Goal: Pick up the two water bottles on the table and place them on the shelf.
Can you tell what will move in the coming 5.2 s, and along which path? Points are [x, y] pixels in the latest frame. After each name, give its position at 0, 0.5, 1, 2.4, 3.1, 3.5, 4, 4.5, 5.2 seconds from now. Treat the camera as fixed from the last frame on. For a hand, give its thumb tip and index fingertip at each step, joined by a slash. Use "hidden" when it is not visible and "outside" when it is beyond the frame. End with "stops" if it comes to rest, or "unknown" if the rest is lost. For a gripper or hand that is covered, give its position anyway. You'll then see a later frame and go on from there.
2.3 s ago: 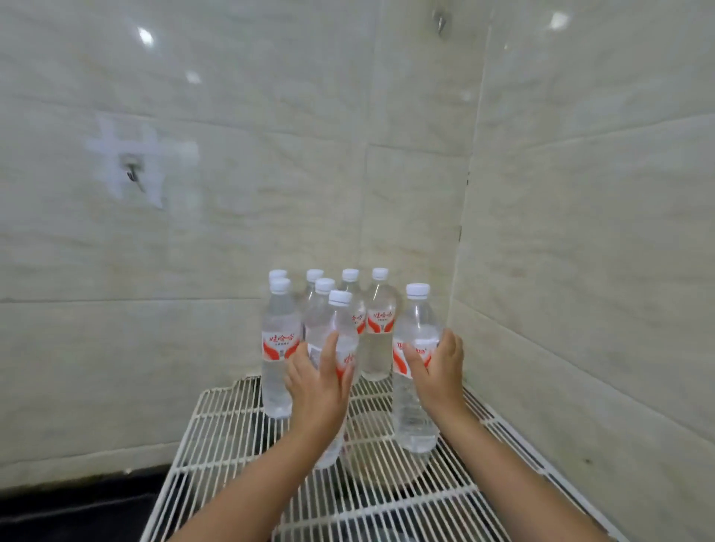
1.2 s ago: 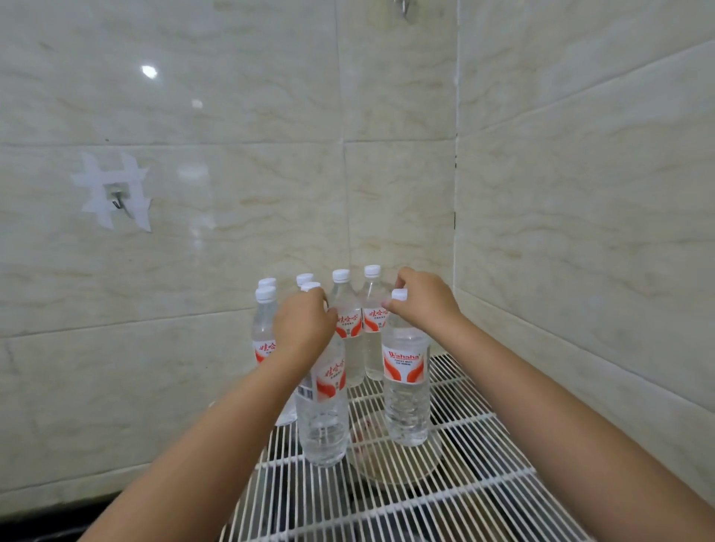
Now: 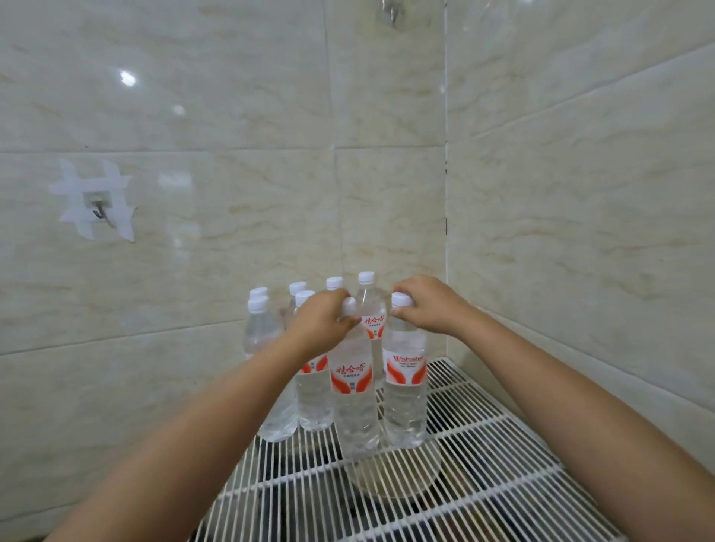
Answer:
white-capped water bottle: [353, 380] [359, 368] [363, 366] [350, 349] stops
white-capped water bottle: [404, 371] [414, 366] [427, 368] [381, 348] stops
left hand: [360, 310]/[351, 296] [366, 306]/[354, 295] [369, 306]/[360, 295] [291, 340]/[291, 326] unknown
right hand: [388, 310]/[393, 303] [407, 305]/[392, 293] [409, 306]/[418, 295] [365, 302]/[369, 275] unknown

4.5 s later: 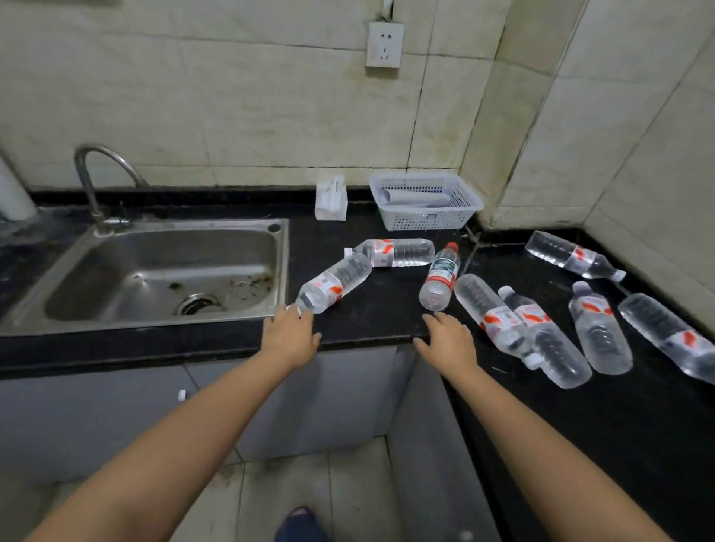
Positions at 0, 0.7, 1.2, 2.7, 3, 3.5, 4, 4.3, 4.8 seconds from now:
white-capped water bottle: [332, 284] [342, 280] [318, 277] [404, 330] outside hidden hidden hidden hidden
white-capped water bottle: [393, 253] [390, 251] [381, 263] [434, 424] outside hidden hidden hidden hidden
left hand: [317, 334]/[305, 313] [335, 288]/[336, 265] [319, 267]/[341, 264] [405, 349]/[425, 299] outside unknown
right hand: [414, 339]/[424, 314] [382, 261]/[383, 240] [359, 246]/[379, 235] [422, 383]/[491, 400] unknown

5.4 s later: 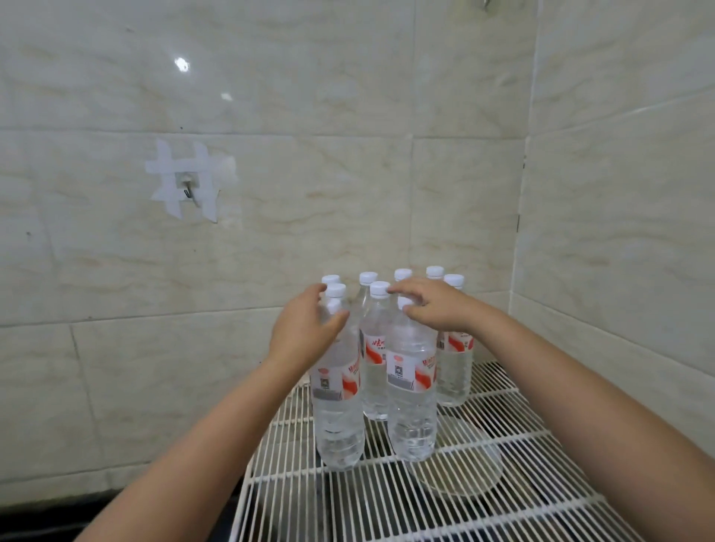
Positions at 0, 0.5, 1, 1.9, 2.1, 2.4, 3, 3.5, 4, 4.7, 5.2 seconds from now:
white-capped water bottle: [336, 382] [337, 383] [338, 396] [353, 381] [349, 378] [353, 378] [347, 369] stops
white-capped water bottle: [410, 378] [415, 383] [429, 395] [403, 378] [398, 373] [398, 374] [396, 368] stops
left hand: [342, 306]/[322, 280] [346, 313]/[332, 296] [343, 328]/[349, 297] [361, 312]/[360, 285] [357, 307]/[356, 282] [364, 309]/[360, 283] [302, 308]/[312, 275] outside unknown
right hand: [403, 304]/[382, 285] [397, 311]/[389, 304] [419, 331]/[399, 313] [388, 321]/[394, 311] [383, 316]/[385, 303] [381, 314]/[381, 303] [372, 318]/[368, 282] outside unknown

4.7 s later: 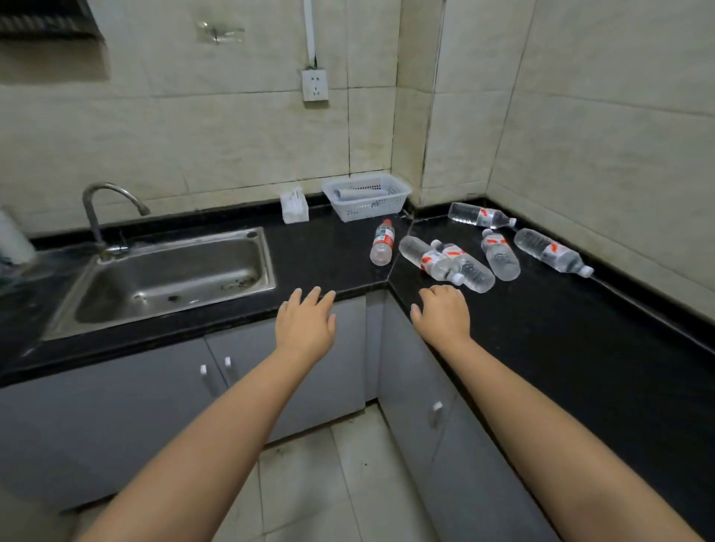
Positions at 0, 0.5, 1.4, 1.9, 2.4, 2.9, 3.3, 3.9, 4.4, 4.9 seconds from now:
red-capped water bottle: [383, 241] [383, 241] [357, 250] [329, 257] [330, 259] [377, 244] [517, 320] hidden hidden hidden
white-capped water bottle: [429, 259] [429, 259] [408, 261] [372, 250] [372, 255] [402, 264] [541, 360] hidden hidden hidden
left hand: [331, 311]/[329, 286] [360, 244]/[360, 230] [358, 255]/[358, 235] [338, 252]/[329, 239] [344, 249]/[330, 236] [386, 241]/[386, 221] [527, 323]/[541, 283] unknown
right hand: [417, 303]/[425, 303] [424, 252]/[432, 250] [400, 265]/[403, 247] [364, 237]/[366, 235] [363, 244]/[376, 230] [398, 254]/[413, 241] [540, 335]/[588, 323] unknown

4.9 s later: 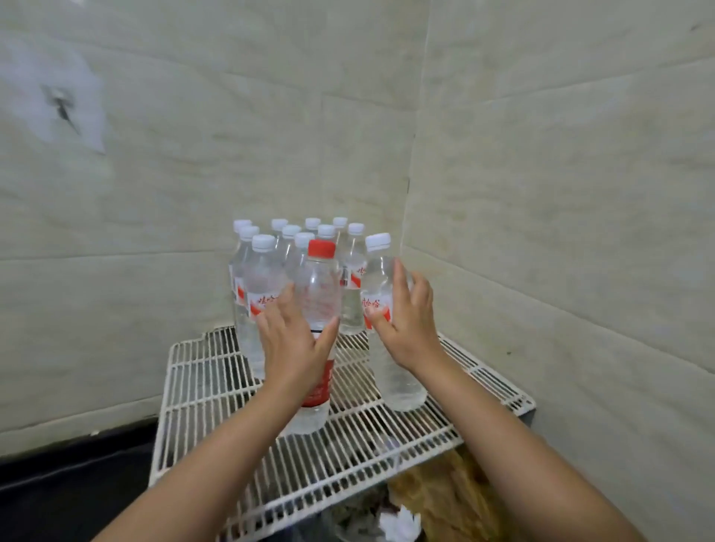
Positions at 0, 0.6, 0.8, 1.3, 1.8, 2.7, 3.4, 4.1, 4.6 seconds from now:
red-capped water bottle: [314, 338] [334, 311] [341, 313] [357, 330] [358, 311] [347, 295] [353, 296] hidden hidden
white-capped water bottle: [391, 322] [388, 298] [390, 301] [396, 321] [396, 307] [380, 289] [388, 278] hidden hidden
left hand: [334, 313]/[288, 277] [355, 305]/[306, 277] [351, 277]/[305, 249] [356, 273]/[350, 251] [365, 254]/[360, 243] [344, 246]/[342, 244] [278, 274]/[269, 253] unknown
right hand: [366, 302]/[394, 258] [367, 301]/[389, 258] [383, 260]/[402, 235] [384, 271]/[370, 259] [385, 255]/[374, 235] [365, 246]/[358, 228] [326, 253]/[327, 230] unknown

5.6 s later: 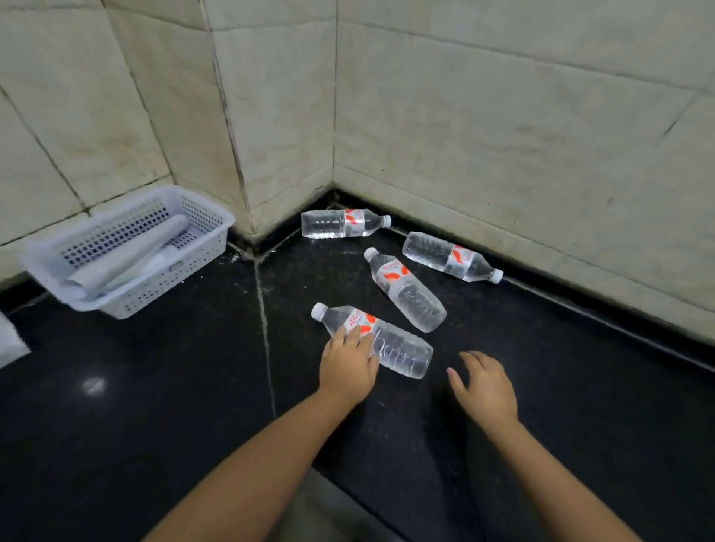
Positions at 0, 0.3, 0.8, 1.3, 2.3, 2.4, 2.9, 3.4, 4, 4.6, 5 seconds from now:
white-capped water bottle: [374, 340] [375, 340] [371, 350] [360, 361] [328, 341] [328, 343] [598, 465] hidden hidden hidden hidden
white-capped water bottle: [406, 291] [405, 291] [411, 310] [436, 393] [435, 395] [440, 410] outside hidden hidden hidden hidden
left hand: [375, 351]/[370, 328] [382, 324]/[375, 315] [387, 324]/[378, 329] [368, 341]/[357, 313] [360, 349]/[354, 314] [355, 348]/[352, 315] [638, 485]/[670, 442] unknown
right hand: [449, 373]/[461, 356] [423, 313]/[435, 293] [410, 333]/[432, 308] [418, 386]/[460, 361] [413, 358]/[441, 333] [417, 372]/[445, 345] outside unknown

